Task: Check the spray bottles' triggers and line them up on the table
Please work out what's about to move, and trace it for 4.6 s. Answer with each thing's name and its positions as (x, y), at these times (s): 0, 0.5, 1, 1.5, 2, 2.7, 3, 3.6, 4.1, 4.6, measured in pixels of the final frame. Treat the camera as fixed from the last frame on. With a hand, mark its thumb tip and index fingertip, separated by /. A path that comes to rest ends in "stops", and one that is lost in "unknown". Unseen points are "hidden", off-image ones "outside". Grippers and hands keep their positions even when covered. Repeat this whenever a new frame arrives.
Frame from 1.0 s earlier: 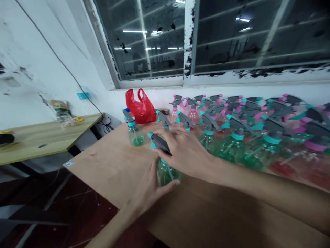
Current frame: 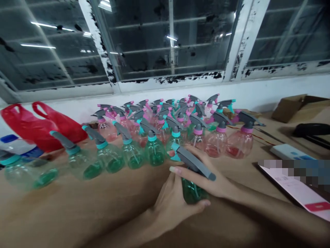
green spray bottle with grey and teal trigger: (193, 180) (194, 174) (193, 172) stops
left hand: (207, 202)/(192, 167) (182, 211)/(179, 174) (183, 208)/(181, 178) stops
right hand: (174, 172)/(173, 159) (181, 161)/(179, 155) (181, 163)/(178, 155) (181, 163)/(175, 153) (181, 159)/(183, 163) (182, 161)/(177, 154) stops

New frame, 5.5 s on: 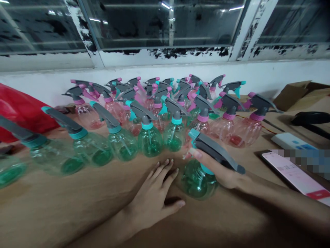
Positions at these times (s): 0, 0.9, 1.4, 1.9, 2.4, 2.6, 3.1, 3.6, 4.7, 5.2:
right hand: (190, 152)/(189, 160) (187, 153)/(178, 146) (186, 154)/(179, 144) (186, 151)/(179, 144) (186, 153)/(175, 144) (187, 154)/(176, 144) (187, 153)/(177, 145) (189, 148)/(188, 156) (187, 152)/(180, 144) (187, 153)/(181, 143)

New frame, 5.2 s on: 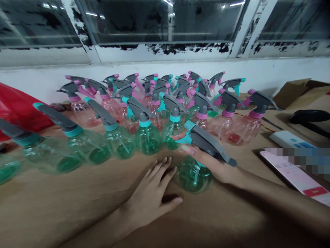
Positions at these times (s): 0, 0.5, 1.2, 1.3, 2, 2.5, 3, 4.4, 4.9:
green spray bottle with grey and teal trigger: (195, 165) (195, 165) (196, 166) (195, 166) (195, 165) (196, 166) (195, 166) (87, 230) outside
left hand: (181, 201)/(176, 170) (181, 200)/(176, 170) (181, 201)/(176, 169) (181, 201)/(176, 169) (181, 201)/(176, 169) (181, 201)/(176, 170) (181, 201)/(177, 169) (119, 235)/(89, 198) outside
right hand: (184, 151)/(179, 141) (184, 150)/(178, 142) (187, 148)/(182, 145) (186, 149)/(179, 141) (185, 149)/(177, 139) (185, 148)/(178, 140) (185, 148)/(178, 140) (15, 241)/(45, 188) unknown

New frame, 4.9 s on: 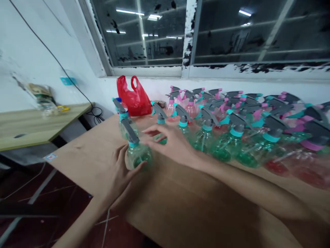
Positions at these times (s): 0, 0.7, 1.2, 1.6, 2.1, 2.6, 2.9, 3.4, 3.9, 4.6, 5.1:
green spray bottle with grey and teal trigger: (138, 152) (141, 131) (143, 124) stops
green spray bottle with grey and teal trigger: (162, 127) (160, 129) (160, 130) (163, 154) (210, 188) (266, 188) (271, 188) (280, 188) (282, 187) (283, 187) (284, 189)
left hand: (143, 160)/(132, 146) (145, 136)/(136, 128) (146, 133)/(135, 121) (157, 170)/(150, 145) (226, 219)/(213, 179) (295, 227)/(268, 176) (296, 226)/(273, 173) (243, 204)/(241, 172) (243, 200)/(241, 177) stops
right hand: (143, 143)/(142, 135) (155, 109)/(160, 105) (154, 110)/(158, 107) (153, 132)/(153, 125) (233, 203)/(226, 169) (290, 180)/(277, 153) (294, 169)/(279, 154) (283, 167)/(273, 155) (286, 168)/(279, 155) (290, 168)/(281, 156) (289, 165)/(285, 167)

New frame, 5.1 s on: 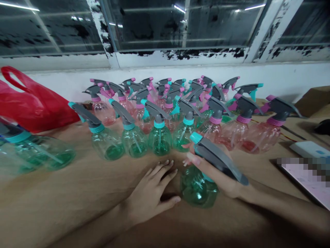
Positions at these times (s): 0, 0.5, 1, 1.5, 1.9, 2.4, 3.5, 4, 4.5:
right hand: (188, 160)/(188, 162) (188, 160)/(181, 151) (188, 161)/(180, 150) (188, 162)/(181, 150) (187, 162)/(180, 150) (187, 162)/(180, 150) (191, 164)/(184, 157) (188, 163)/(181, 152) (188, 164)/(182, 153)

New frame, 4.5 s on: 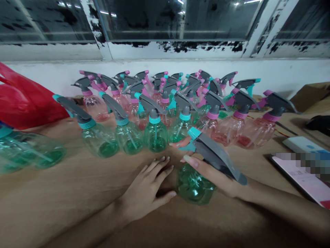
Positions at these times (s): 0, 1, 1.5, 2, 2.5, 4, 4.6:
right hand: (183, 161)/(177, 149) (184, 159)/(179, 151) (184, 158)/(178, 149) (183, 159)/(176, 148) (184, 159)/(176, 148) (186, 156)/(185, 159) (185, 160)/(179, 148)

